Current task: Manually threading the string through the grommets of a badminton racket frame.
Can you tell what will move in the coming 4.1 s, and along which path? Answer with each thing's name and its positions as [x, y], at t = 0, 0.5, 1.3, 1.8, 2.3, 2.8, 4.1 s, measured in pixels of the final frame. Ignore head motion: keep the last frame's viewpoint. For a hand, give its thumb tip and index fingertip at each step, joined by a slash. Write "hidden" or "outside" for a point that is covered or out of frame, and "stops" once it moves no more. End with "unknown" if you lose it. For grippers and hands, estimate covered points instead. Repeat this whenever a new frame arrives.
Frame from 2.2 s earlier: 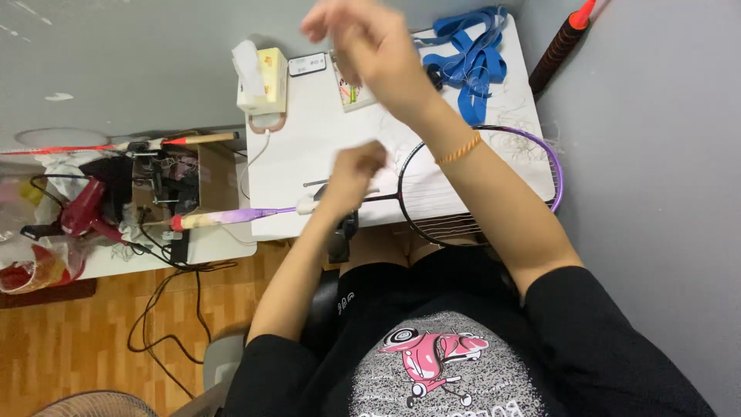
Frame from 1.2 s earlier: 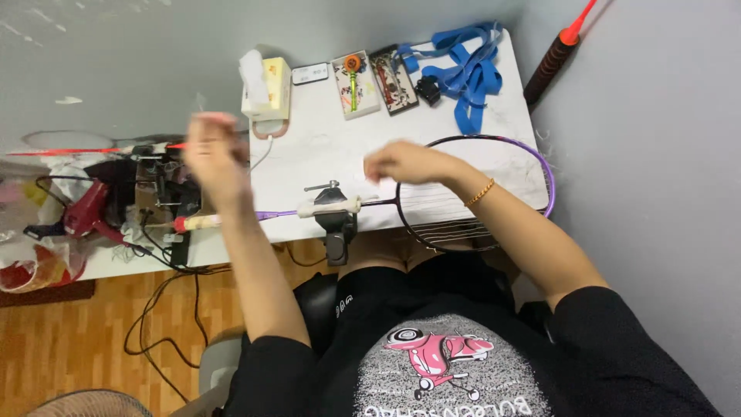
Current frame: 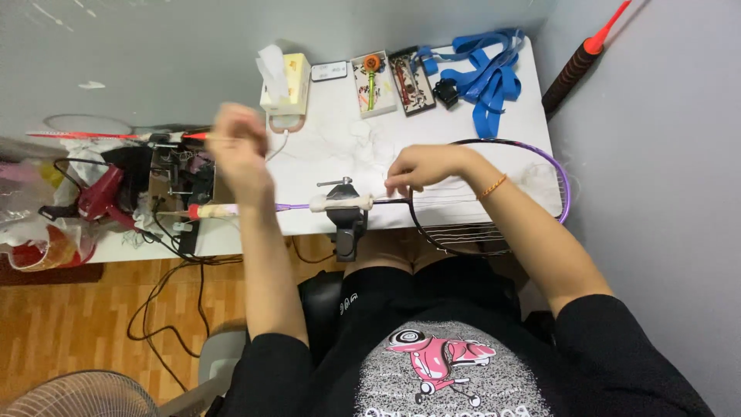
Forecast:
thin white badminton string: [353, 156] [378, 156] [368, 145] [379, 137] [377, 135] [365, 140] [390, 140]
left hand: [252, 128]/[265, 136] [332, 154]/[342, 161] [273, 129]/[288, 145] [386, 172]/[399, 161] [395, 172]/[393, 155] [261, 121]/[275, 118] [370, 158]/[370, 178]
right hand: [380, 172]/[386, 174] [370, 135]/[369, 125] [382, 163]/[382, 151] [381, 92]/[371, 101] [383, 73]/[376, 84] [383, 158]/[381, 166] [560, 163]/[554, 164]

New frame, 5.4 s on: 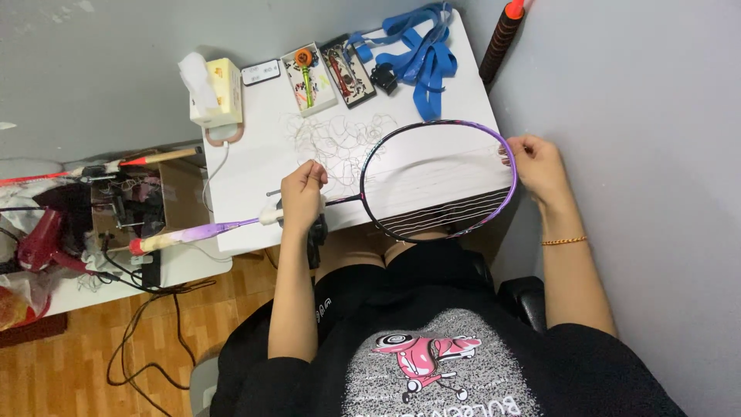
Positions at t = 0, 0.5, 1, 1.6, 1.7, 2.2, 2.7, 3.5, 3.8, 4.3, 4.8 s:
left hand: [319, 163]/[324, 183] [316, 164]/[321, 183] [312, 162]/[319, 182] [317, 163]/[322, 182] [317, 163]/[321, 182] [309, 165]/[316, 183] [308, 164]/[303, 172] [474, 134]/[481, 147] [485, 144]/[493, 144] [485, 151]/[490, 150] [485, 152]/[488, 151]
right hand: [509, 142]/[500, 148] [517, 139]/[519, 141] [528, 155]/[537, 143] [521, 127]/[515, 138] [533, 119]/[520, 139] [567, 130]/[551, 142] [541, 136]/[535, 141] [521, 149]/[514, 145] [523, 146]/[524, 132] [500, 149]/[509, 134] [499, 149]/[501, 140]

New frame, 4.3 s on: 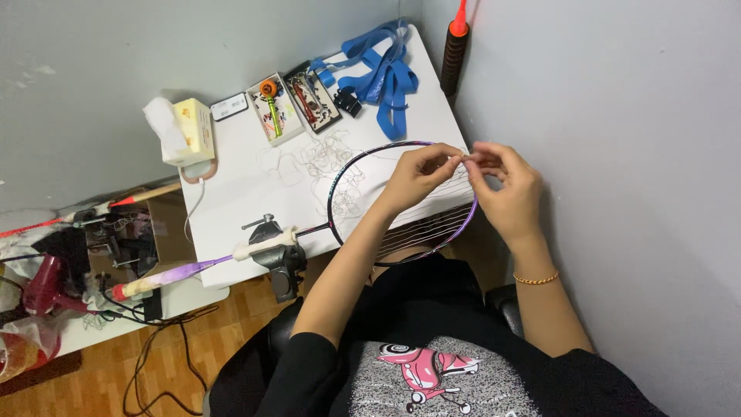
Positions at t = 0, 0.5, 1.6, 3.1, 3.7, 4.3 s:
left hand: [458, 163]/[464, 160] [458, 163]/[462, 161] [454, 159]/[460, 157] [391, 144]/[391, 140] [334, 193]/[335, 197] [315, 183]/[318, 176]
right hand: [470, 161]/[477, 145] [468, 161]/[470, 152] [464, 164]/[474, 157] [506, 153]/[512, 151] [390, 191]/[389, 170] [289, 140]/[298, 150]

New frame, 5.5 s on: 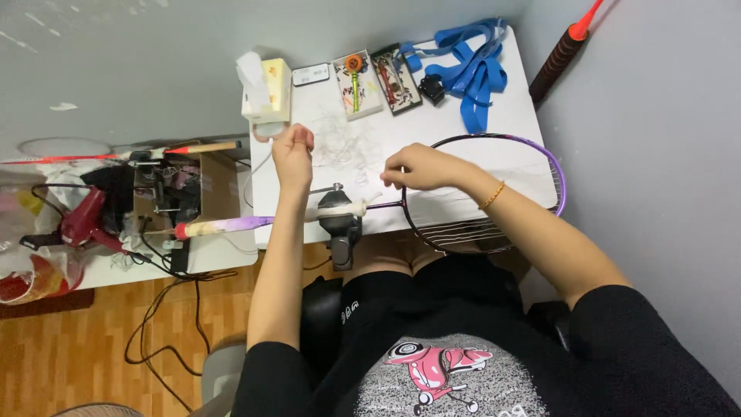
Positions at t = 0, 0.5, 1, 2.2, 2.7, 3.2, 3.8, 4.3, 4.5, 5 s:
thin white badminton string: [347, 148] [337, 144] [320, 139] [346, 138] stops
left hand: [302, 125]/[312, 146] [280, 128]/[289, 148] [209, 139]/[225, 151] [392, 183]/[397, 181] [394, 170]/[395, 170] [396, 174]/[398, 176] [397, 171]/[399, 174] [397, 172]/[399, 174] [398, 174]/[400, 176] [401, 177]/[413, 163]
right hand: [382, 179]/[389, 182] [357, 178]/[365, 184] [342, 173]/[349, 184] [376, 212]/[368, 211] stops

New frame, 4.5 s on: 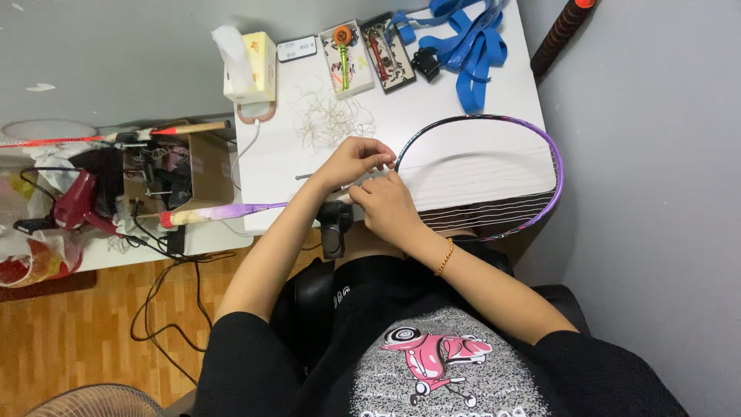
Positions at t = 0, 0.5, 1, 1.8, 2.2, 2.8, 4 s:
thin white badminton string: [332, 120] [330, 118] [324, 121] [369, 135] [370, 136] [368, 136] [392, 150]
left hand: [389, 159]/[392, 160] [392, 163]/[404, 148] [404, 134]/[407, 133] [531, 128]/[526, 129] [512, 134]/[512, 137] [517, 134]/[516, 135] [353, 8]/[361, 5]
right hand: [365, 202]/[355, 198] [364, 201]/[353, 198] [360, 202]/[348, 200] [343, 204]/[338, 191] [346, 206]/[339, 191] [347, 204]/[338, 191] [455, 126]/[442, 112]

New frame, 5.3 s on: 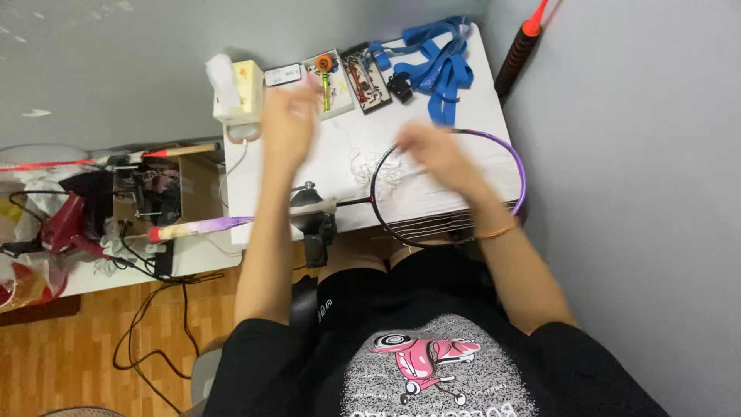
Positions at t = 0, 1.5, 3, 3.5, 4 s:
thin white badminton string: [376, 168] [379, 145] stops
left hand: [310, 97]/[319, 96] [408, 167]/[410, 162] [368, 177]/[377, 167] [366, 168]/[371, 174] [365, 160]/[361, 151]
right hand: [417, 163]/[401, 154] [357, 212]/[347, 208] [545, 60]/[550, 62] unknown

